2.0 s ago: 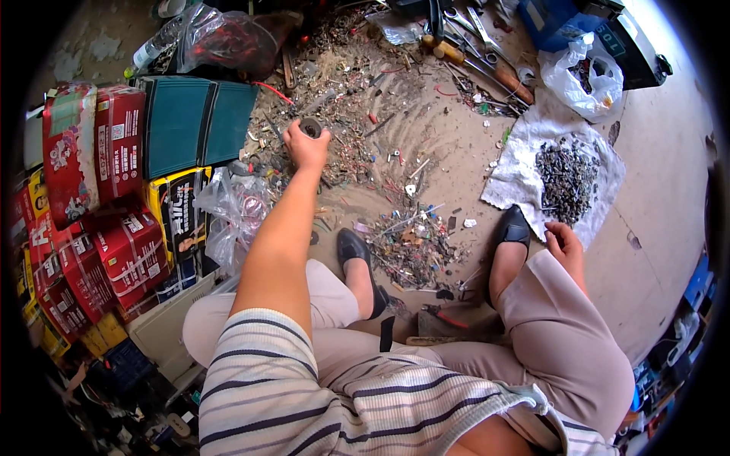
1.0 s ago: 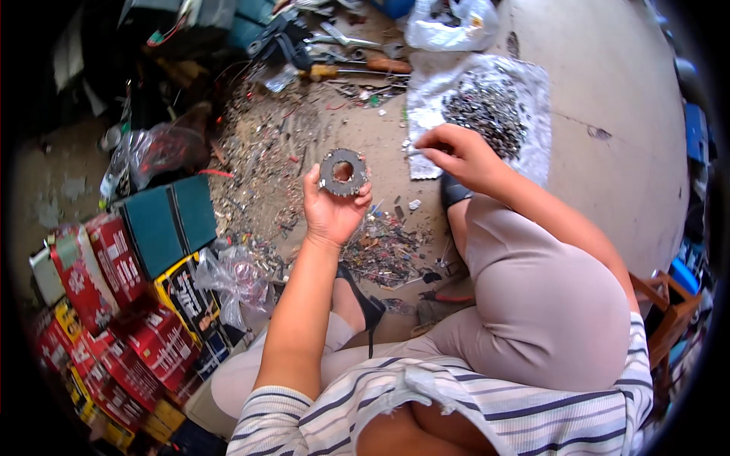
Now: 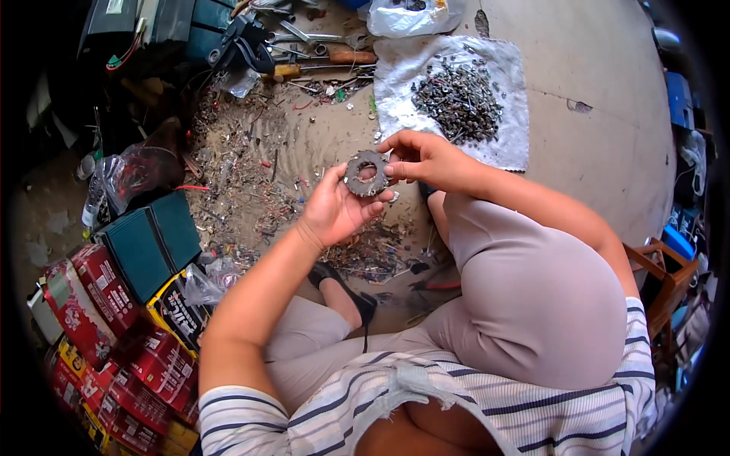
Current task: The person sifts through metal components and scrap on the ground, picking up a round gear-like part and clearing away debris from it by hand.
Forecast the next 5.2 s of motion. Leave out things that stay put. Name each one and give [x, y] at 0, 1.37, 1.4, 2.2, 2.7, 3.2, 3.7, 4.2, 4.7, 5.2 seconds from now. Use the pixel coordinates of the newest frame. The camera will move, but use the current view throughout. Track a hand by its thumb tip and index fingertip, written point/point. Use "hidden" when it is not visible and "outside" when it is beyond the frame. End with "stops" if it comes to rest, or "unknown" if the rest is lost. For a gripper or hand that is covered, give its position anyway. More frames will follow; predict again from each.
dark gray ring magnet: [366, 173] [350, 194] [344, 198] [353, 248] [360, 260] [360, 254] stops
small metal scrap piece: hidden hidden hidden hidden hidden hidden [314, 153] [424, 5] hidden hidden
left hand: [345, 162]/[379, 166] [340, 167]/[362, 180] [334, 172]/[352, 185] [357, 253]/[353, 244] [361, 268]/[353, 255] [363, 264]/[354, 253] stops
right hand: [389, 165]/[381, 156] [416, 137]/[419, 131] [429, 125]/[430, 119] [332, 114]/[334, 105] [329, 161]/[330, 163] [315, 171]/[323, 165] [314, 155]/[322, 159] [415, 5]/[416, 11] [311, 182]/[310, 178] [313, 205]/[310, 200]

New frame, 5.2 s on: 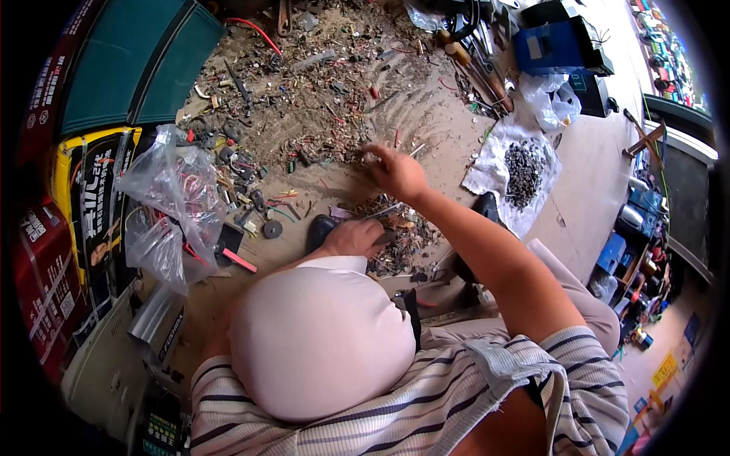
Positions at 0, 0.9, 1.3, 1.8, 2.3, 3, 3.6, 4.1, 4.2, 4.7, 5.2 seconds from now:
right hand: [375, 166]/[371, 159] [349, 148]/[345, 154] [332, 155]/[333, 147] [334, 145]/[335, 143] [335, 160]/[338, 154] [349, 172]/[352, 171] [321, 155]/[320, 150] [325, 164]/[327, 159] [324, 164]/[325, 158] [349, 137]/[344, 143] [365, 146]/[359, 143]

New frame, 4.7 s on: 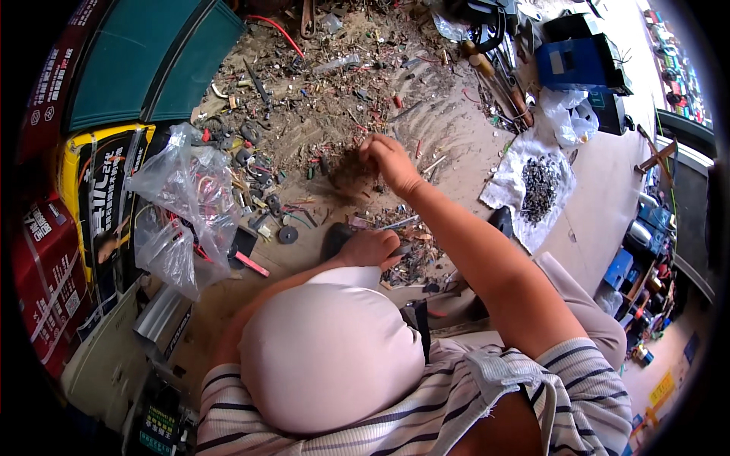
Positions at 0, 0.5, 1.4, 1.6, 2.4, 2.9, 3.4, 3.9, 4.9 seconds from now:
dark gray ring magnet: [399, 250] [399, 250] [400, 250] [403, 249] [390, 250] [399, 250] [390, 253] [395, 239] [385, 196]
left hand: [395, 258]/[393, 246] [396, 258]/[393, 247] [395, 260]/[392, 247] [395, 260]/[394, 246] [392, 259]/[392, 243] [392, 260]/[395, 245] [390, 258]/[393, 245] [401, 243]/[406, 228] [370, 187]/[375, 198]
right hand: [369, 146]/[363, 152] [384, 155]/[378, 152] [380, 123]/[378, 131] [358, 118]/[365, 121] [383, 139]/[377, 150] [344, 153]/[347, 149] [340, 173]/[346, 168] [537, 183]/[534, 189] [375, 216]/[374, 171]

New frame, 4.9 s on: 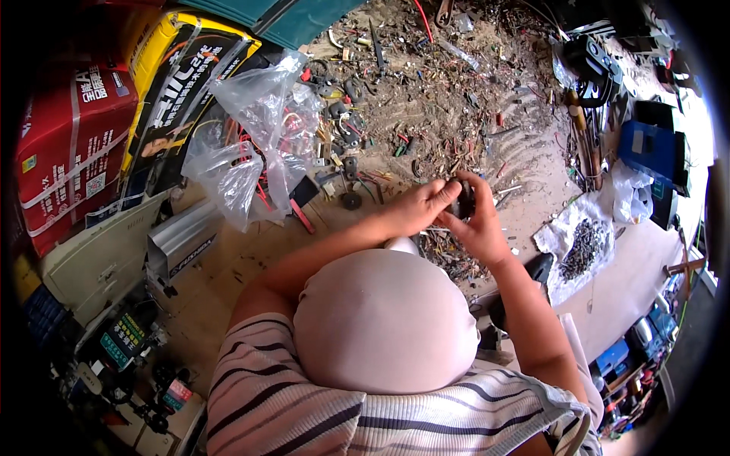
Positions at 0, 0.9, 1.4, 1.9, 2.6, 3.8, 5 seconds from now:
dark gray ring magnet: [462, 199] [467, 220] [458, 220] [454, 217] [458, 218] [411, 141] [387, 84]
left hand: [454, 187]/[450, 198] [337, 123]/[330, 106] [387, 127]/[378, 109] [367, 101]/[362, 86] [361, 146]/[357, 138] [425, 158]/[418, 128] [396, 97]/[378, 67]
right hand: [446, 215]/[462, 173] [458, 230]/[467, 204] [450, 230]/[459, 201] [444, 228]/[453, 200] [449, 228]/[457, 202] [431, 215]/[459, 172] [439, 228]/[439, 214]

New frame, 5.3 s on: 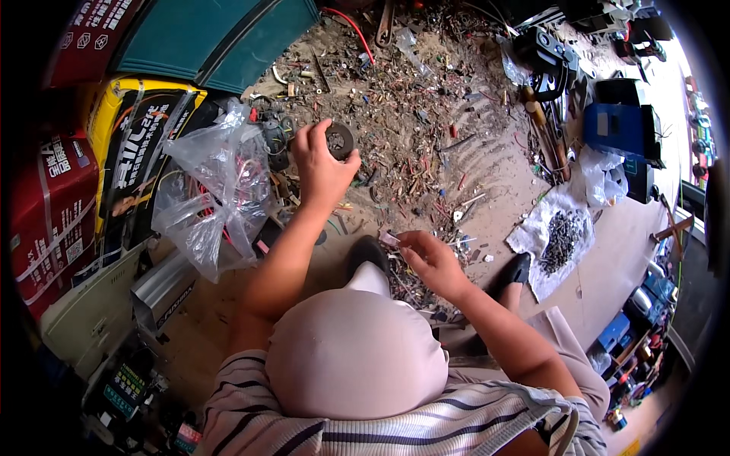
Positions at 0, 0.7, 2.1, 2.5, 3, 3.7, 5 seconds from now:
dark gray ring magnet: [338, 141] [363, 164] [348, 126] [407, 115] [605, 239] [568, 252] [559, 224]
left hand: [349, 149]/[327, 120] [370, 173]/[357, 141] [354, 136]/[335, 107] [383, 104]/[402, 96] [615, 237]/[605, 221] [574, 254]/[570, 240] [564, 226]/[557, 215]
right hand: [406, 252]/[403, 240] [402, 255]/[401, 244] [401, 256]/[399, 246] [500, 252]/[495, 243] [606, 256]/[598, 226] [572, 256]/[572, 232] [562, 239]/[563, 232]

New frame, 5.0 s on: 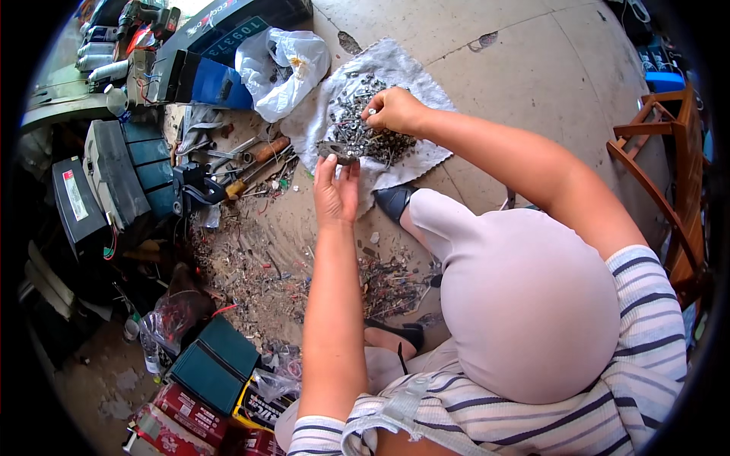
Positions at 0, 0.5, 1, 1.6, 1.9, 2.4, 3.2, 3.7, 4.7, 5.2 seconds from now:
dark gray ring magnet: [338, 152] [354, 149] [358, 154] [342, 152] [349, 147] [343, 132] [354, 133] [346, 132] [345, 141] [327, 190]
left hand: [332, 155]/[332, 147] [369, 157]/[338, 136] [373, 157]/[340, 137] [324, 155]/[337, 143] [329, 152]/[344, 139] [334, 135]/[347, 125] [344, 132]/[344, 127] [327, 133]/[337, 130] [319, 148]/[340, 135] [314, 191]/[317, 176]
right hand: [368, 125]/[364, 117] [353, 146]/[351, 132] [351, 142]/[351, 135] [373, 122]/[370, 110] [353, 172]/[355, 151] [349, 156]/[358, 153] [359, 128]/[358, 135] [367, 128]/[367, 112] [370, 124]/[367, 113] [381, 122]/[381, 116]

